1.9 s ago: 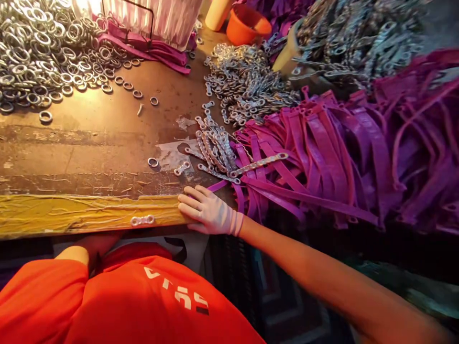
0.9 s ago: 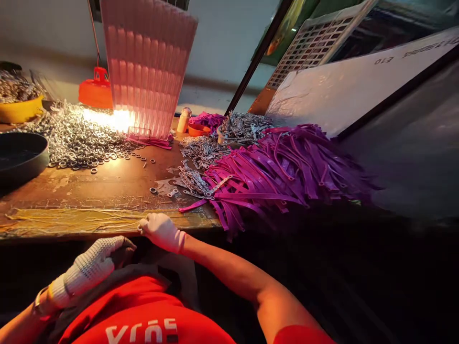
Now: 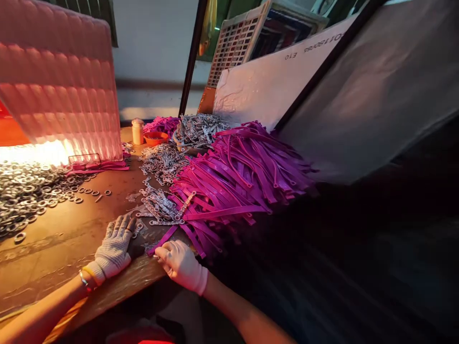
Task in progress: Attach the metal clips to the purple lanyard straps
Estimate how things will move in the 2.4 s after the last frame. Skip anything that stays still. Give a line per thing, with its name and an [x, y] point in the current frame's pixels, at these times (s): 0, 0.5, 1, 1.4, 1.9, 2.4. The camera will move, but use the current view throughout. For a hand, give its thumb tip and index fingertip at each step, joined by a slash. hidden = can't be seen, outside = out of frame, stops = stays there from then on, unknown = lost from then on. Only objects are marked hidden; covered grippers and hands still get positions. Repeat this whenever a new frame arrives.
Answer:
bunch of long metal clips: [158, 204] [158, 204] [158, 204] [156, 192] [150, 193] [154, 200]
left hand: [133, 244]/[134, 220] [168, 228]/[178, 219] [185, 216]/[188, 207] [164, 207]/[167, 201] [167, 219]/[181, 211] [175, 233]/[182, 224]
right hand: [162, 261]/[157, 257] [183, 232]/[179, 229] [176, 212]/[180, 202] [198, 222]/[195, 217] [198, 219]/[196, 219] [190, 181]/[195, 175]

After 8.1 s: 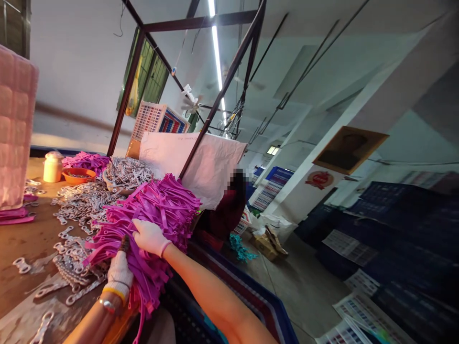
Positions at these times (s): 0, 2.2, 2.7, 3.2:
bundle of purple straps: [133, 244] hidden [45, 247] outside

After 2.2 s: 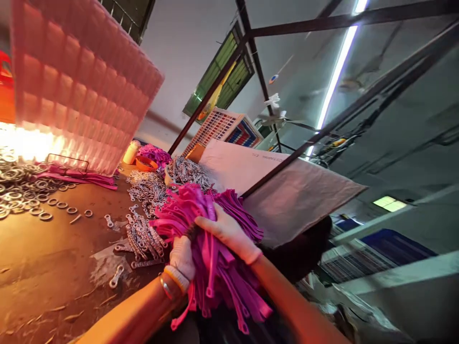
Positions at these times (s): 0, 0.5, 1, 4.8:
bundle of purple straps: hidden [168, 218] [60, 258] hidden

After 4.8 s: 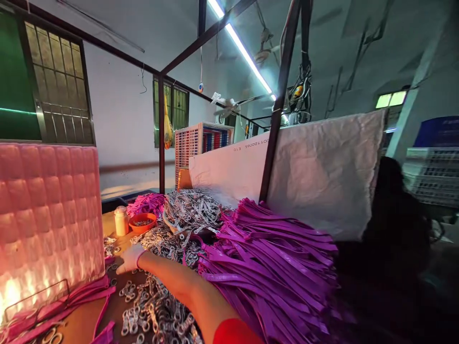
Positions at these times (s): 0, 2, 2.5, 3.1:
bunch of long metal clips: [164, 311] outside stops

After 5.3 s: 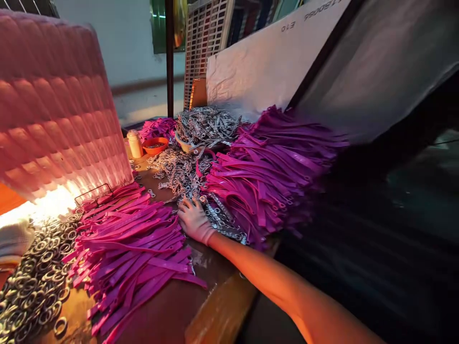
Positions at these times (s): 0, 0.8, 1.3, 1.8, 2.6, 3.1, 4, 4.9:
handful of metal rings: hidden hidden hidden outside [166, 334] outside hidden outside
right hand: [179, 219]/[178, 216] [197, 217]/[195, 215] [203, 231]/[199, 220] [202, 323]/[196, 326] [171, 328]/[163, 314] [180, 314]/[174, 302] [199, 298]/[191, 300] outside

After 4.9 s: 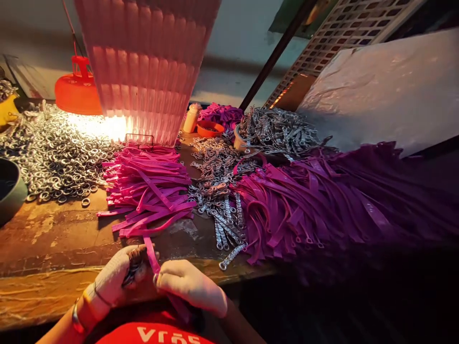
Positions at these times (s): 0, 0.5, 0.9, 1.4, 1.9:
purple lanyard strap: [153, 260] [130, 267] [105, 304] [144, 282] [146, 284]
handful of metal rings: [133, 269] [115, 246] [85, 268] [142, 258] [149, 258]
left hand: [149, 250]/[151, 261] [132, 231]/[128, 242] [103, 252]/[105, 259] [156, 250]/[149, 262] [160, 256]/[155, 263]
right hand: [158, 279]/[163, 293] [141, 290]/[143, 301] [137, 229]/[134, 232] [162, 250]/[160, 253] [165, 247]/[164, 248]

